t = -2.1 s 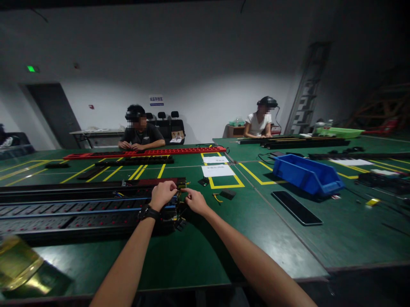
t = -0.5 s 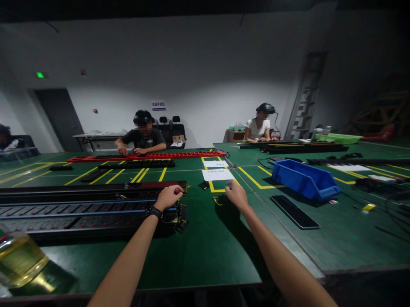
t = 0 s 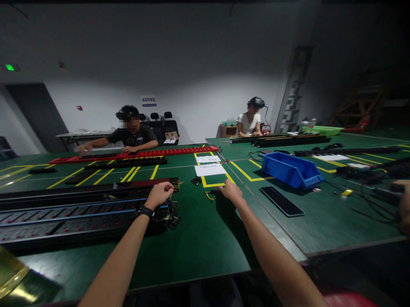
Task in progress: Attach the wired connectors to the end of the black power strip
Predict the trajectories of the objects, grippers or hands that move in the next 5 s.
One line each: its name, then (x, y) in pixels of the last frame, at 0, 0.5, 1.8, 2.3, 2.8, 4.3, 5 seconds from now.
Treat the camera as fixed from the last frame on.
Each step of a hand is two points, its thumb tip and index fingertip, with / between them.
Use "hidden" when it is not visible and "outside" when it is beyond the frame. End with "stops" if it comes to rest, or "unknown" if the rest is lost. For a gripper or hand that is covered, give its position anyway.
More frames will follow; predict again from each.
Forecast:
flat black module with wires: (217, 190) (203, 180) (177, 194) stops
right hand: (220, 187)/(224, 186) (205, 180)/(205, 178) (183, 200)/(172, 189) (183, 200)/(173, 188) (183, 203)/(173, 189) (180, 204)/(173, 191) (182, 199)/(176, 190)

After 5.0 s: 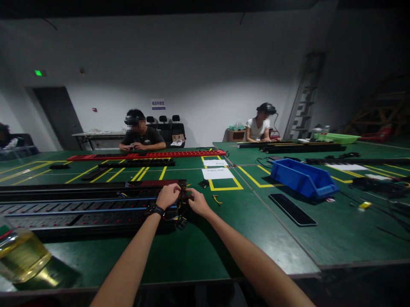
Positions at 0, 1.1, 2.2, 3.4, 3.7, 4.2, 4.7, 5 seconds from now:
small black wired connector: (204, 183) hidden hidden (194, 183) (193, 184) (191, 186) stops
right hand: (190, 200)/(184, 191) (190, 188)/(188, 182) (199, 182)/(197, 182) (197, 185)/(194, 182) (196, 186)/(193, 183) (191, 188)/(192, 186) (192, 188)/(192, 186) (194, 190)/(193, 185)

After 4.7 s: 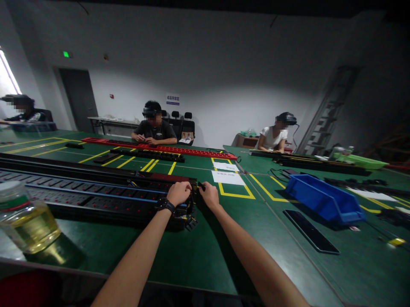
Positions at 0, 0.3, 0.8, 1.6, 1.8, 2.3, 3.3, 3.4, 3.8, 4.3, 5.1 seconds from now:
black wired connector block: (190, 223) (190, 223) (190, 223) (190, 223) (190, 223) (190, 223) (193, 215) (194, 214) (222, 206) (234, 202) (233, 201)
left hand: (186, 190)/(192, 190) (187, 190)/(192, 190) (187, 189)/(192, 189) (190, 220)/(187, 215) (189, 219)/(187, 217) (188, 218)/(187, 217) (192, 219)/(188, 217) (194, 219)/(189, 218) (196, 221)/(187, 219) (194, 218)/(187, 218) (192, 217)/(189, 216)
right hand: (201, 187)/(201, 186) (203, 190)/(202, 185) (218, 200)/(216, 192) (217, 201)/(213, 195) (217, 201)/(213, 195) (207, 204)/(203, 200) (193, 212)/(193, 217) (194, 213)/(195, 218) (219, 196)/(220, 204) (236, 195)/(235, 199) (235, 193)/(234, 195)

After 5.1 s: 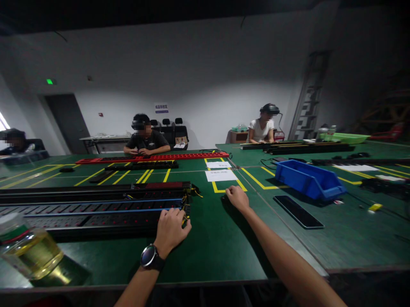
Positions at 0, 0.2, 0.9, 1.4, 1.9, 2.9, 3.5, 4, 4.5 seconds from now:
left hand: (188, 219)/(185, 219) (187, 219)/(186, 217) (183, 215)/(182, 218) (179, 213)/(181, 217) (181, 216)/(181, 218) stops
right hand: (228, 189)/(228, 192) (225, 188)/(225, 191) (216, 190)/(218, 192) (216, 190)/(217, 194) (200, 212)/(193, 208) (196, 221)/(195, 217) (195, 213)/(187, 197) (199, 202)/(198, 205) (227, 187)/(224, 186)

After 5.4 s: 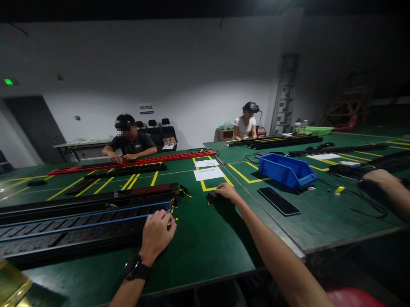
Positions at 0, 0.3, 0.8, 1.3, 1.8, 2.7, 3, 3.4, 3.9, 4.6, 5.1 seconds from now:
flat black module with wires: (175, 202) (175, 202) (175, 202) (175, 202) (175, 202) (175, 202) (175, 202) (173, 202) (194, 190) (214, 198) (214, 198)
black wired connector block: (213, 195) (213, 195) (214, 196) (213, 197) (212, 199) (212, 199) (212, 199) (212, 199) (212, 199) (237, 193) (231, 197)
right hand: (216, 192)/(216, 192) (217, 192)/(216, 193) (215, 191)/(217, 194) (201, 191)/(199, 190) (167, 207)/(169, 207) (225, 186)/(224, 189) (221, 186)/(223, 191) (176, 200)/(173, 196) (200, 186)/(197, 183) (238, 185)/(236, 186) (232, 184)/(231, 186)

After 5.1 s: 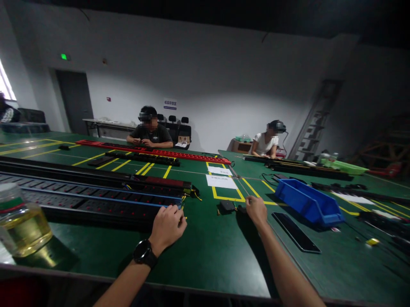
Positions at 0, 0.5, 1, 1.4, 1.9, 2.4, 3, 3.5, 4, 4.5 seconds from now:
small black wired connector: (195, 190) (195, 190) (195, 190) (195, 190) (203, 189) (201, 192) (207, 191) (212, 190) stops
right hand: (246, 198)/(243, 200) (183, 193)/(184, 194) (183, 184)/(185, 187) (209, 194)/(207, 194) (208, 188)/(206, 188) (201, 190)/(204, 193) (198, 193)/(198, 196) (245, 200)/(244, 202) (242, 201)/(242, 204) (246, 198)/(245, 200)

